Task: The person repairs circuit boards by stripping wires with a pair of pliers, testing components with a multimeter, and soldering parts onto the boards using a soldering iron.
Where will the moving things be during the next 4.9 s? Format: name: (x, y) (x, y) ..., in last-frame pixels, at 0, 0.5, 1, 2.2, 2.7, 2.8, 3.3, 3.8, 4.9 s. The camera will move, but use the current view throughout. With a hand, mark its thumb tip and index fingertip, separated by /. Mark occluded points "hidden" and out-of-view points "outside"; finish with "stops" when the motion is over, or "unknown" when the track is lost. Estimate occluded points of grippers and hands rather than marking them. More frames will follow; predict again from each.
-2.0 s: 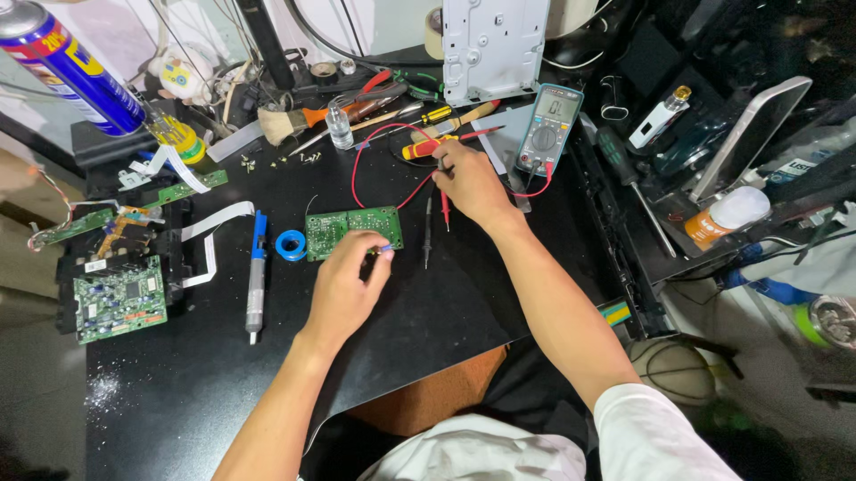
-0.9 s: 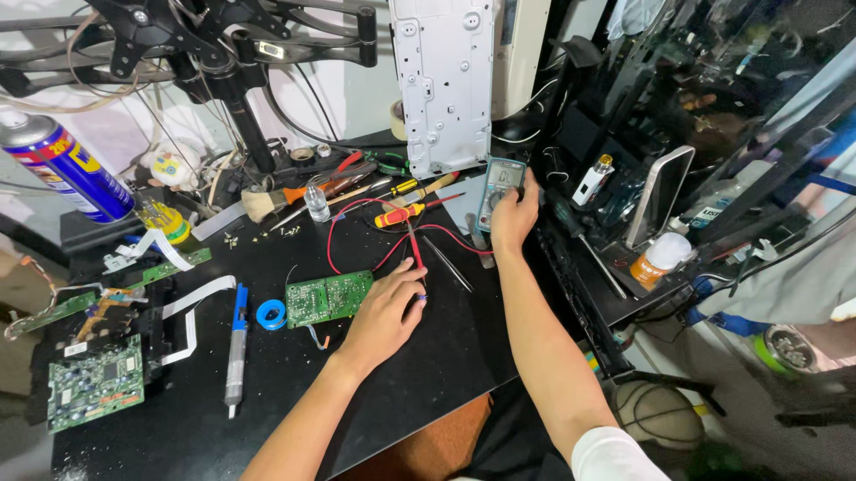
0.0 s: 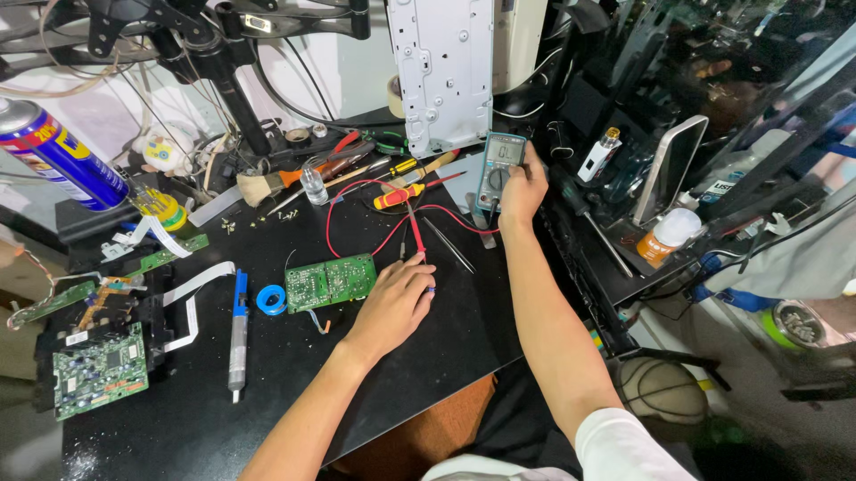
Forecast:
small blue capacitor: (431, 290) (429, 288) hidden hidden (341, 238) (329, 232) (245, 170) (237, 161) (235, 152)
pair of red and black multimeter probes: (411, 237) (411, 237) (411, 237) (394, 222) (350, 229) (337, 222) (268, 147) (243, 134) (271, 131)
left hand: (430, 295)/(429, 286) (429, 294)/(428, 285) (412, 285)/(412, 272) (385, 260)/(383, 257) (341, 243)/(343, 239) (329, 238)/(330, 232) (246, 171)/(247, 168) (233, 162)/(237, 159) (227, 164)/(237, 151)
right hand: (514, 167)/(526, 142) (513, 168)/(523, 143) (485, 161)/(488, 146) (394, 196)/(413, 171) (351, 226)/(358, 216) (340, 218)/(345, 204) (281, 136)/(283, 124) (270, 133)/(272, 97) (307, 124)/(291, 110)

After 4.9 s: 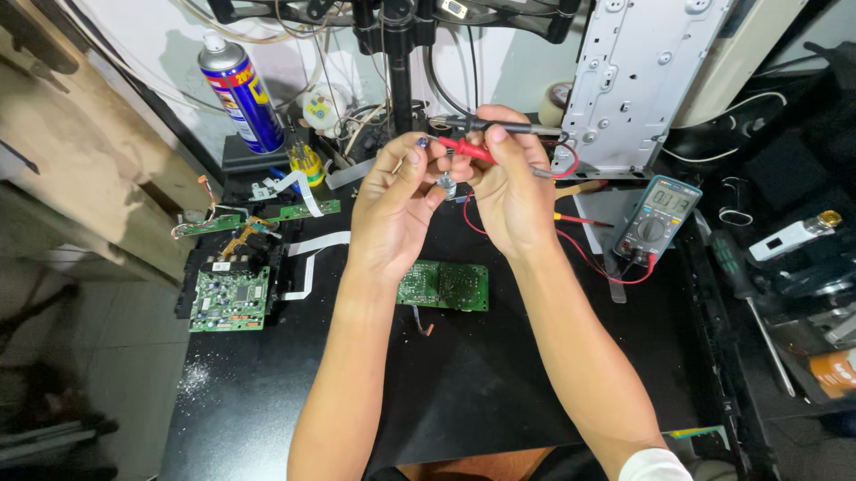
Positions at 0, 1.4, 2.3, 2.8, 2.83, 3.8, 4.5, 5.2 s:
small blue capacitor: (423, 143) (459, 130) (469, 134) (463, 136) (463, 136) (457, 135) stops
pair of red and black multimeter probes: (481, 139) (519, 123) (529, 124) (525, 130) (525, 130) (514, 134) (509, 137) (508, 141)
left hand: (413, 154)/(422, 142) (455, 142)/(447, 137) (468, 149)/(461, 127) (460, 153)/(453, 140) (461, 153)/(452, 141) (453, 150)/(445, 140) stops
right hand: (500, 132)/(486, 112) (523, 115)/(504, 98) (547, 111)/(532, 98) (544, 118)/(538, 102) (543, 119)/(537, 103) (531, 124)/(524, 110) (529, 125)/(518, 112) (521, 134)/(509, 123)

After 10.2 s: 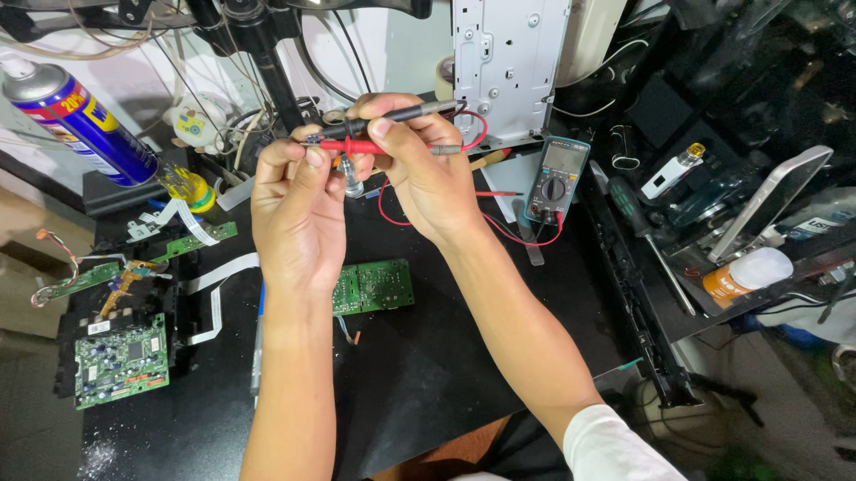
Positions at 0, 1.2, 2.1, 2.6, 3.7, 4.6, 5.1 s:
small blue capacitor: (313, 140) (313, 140) (314, 141) (312, 142) (318, 146) (353, 151) (336, 143)
pair of red and black multimeter probes: (369, 135) (369, 135) (370, 136) (368, 136) (428, 218) (434, 241) (434, 241)
left hand: (311, 157)/(295, 153) (312, 158)/(296, 154) (311, 157)/(296, 154) (309, 158)/(293, 154) (315, 168)/(301, 156) (338, 167)/(335, 152) (326, 160)/(318, 136)
right hand: (380, 126)/(368, 112) (382, 125)/(367, 115) (381, 127)/(369, 115) (384, 124)/(369, 112) (406, 221)/(432, 220) (372, 147)/(366, 137) (350, 161)/(357, 140)

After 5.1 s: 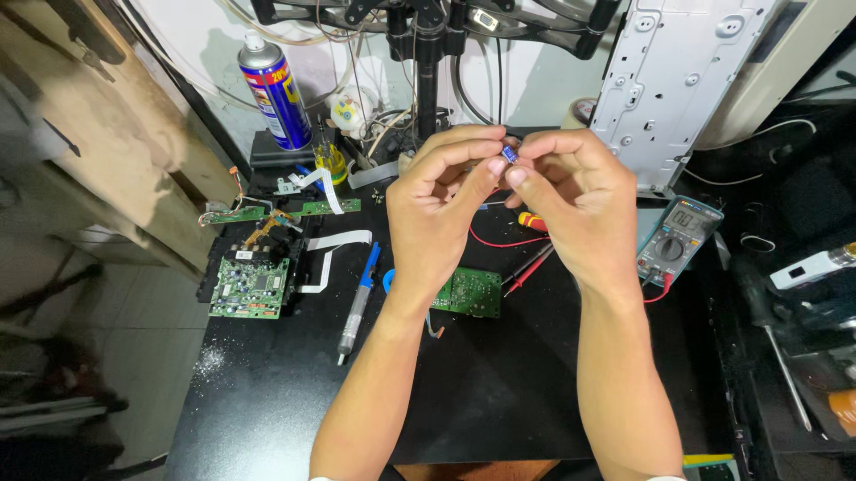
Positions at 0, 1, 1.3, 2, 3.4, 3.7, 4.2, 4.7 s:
small blue capacitor: (508, 154) (519, 159) (517, 158) (519, 161) (466, 187) (388, 167) (391, 152) (432, 152)
green and tan power circuit board: (463, 291) (463, 291) (463, 291) (463, 291) (463, 291) (463, 291) (458, 283) (483, 220)
left hand: (497, 165)/(498, 144) (501, 168)/(508, 149) (500, 168)/(507, 150) (506, 171)/(510, 154) (461, 191)/(458, 175) (375, 167)/(388, 153) (381, 166)/(382, 147) (423, 164)/(428, 140)
right hand: (513, 171)/(525, 155) (518, 178)/(523, 149) (521, 172)/(526, 155) (531, 168)/(529, 157) (467, 201)/(472, 178) (436, 266)/(429, 221) (451, 319)/(438, 253) (487, 231)/(461, 195)

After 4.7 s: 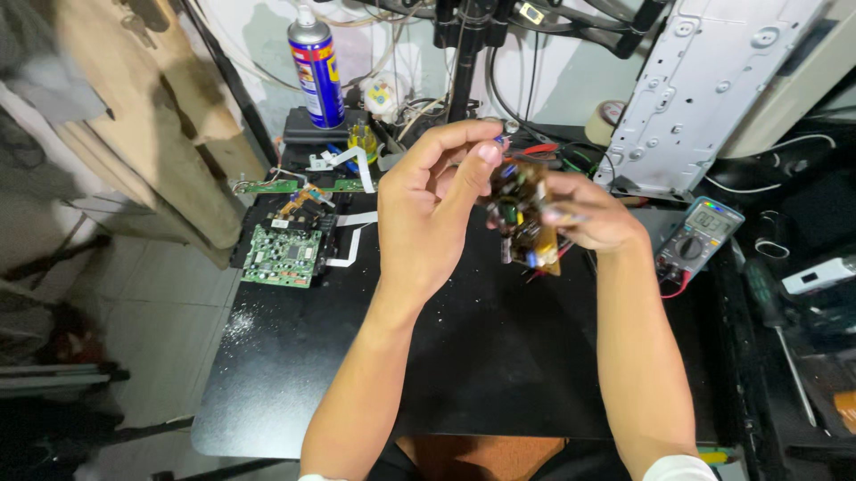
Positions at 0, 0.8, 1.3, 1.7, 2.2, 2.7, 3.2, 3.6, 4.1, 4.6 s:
small blue capacitor: (500, 140) (569, 143) (527, 151) (503, 150) (440, 125) (485, 154) (502, 174) (501, 184) hidden hidden
green and tan power circuit board: (524, 214) (565, 193) (554, 176) (543, 153) (482, 178) (484, 249) (484, 249) (437, 213) (445, 195) (479, 140)
left hand: (492, 152)/(495, 129) (557, 173)/(564, 150) (519, 155)/(521, 141) (492, 151)/(502, 138) (434, 131)/(433, 121) (476, 155)/(482, 146) (488, 162)/(496, 154) (373, 119)/(401, 131) (374, 133)/(389, 136) (426, 132)/(498, 125)
right hand: (528, 225)/(498, 189) (608, 193)/(561, 149) (572, 194)/(559, 107) (528, 164)/(572, 117) (522, 158)/(494, 148) (527, 153)/(494, 158) (511, 177)/(493, 165) (499, 193)/(484, 191) (485, 190)/(480, 226) (523, 157)/(514, 181)

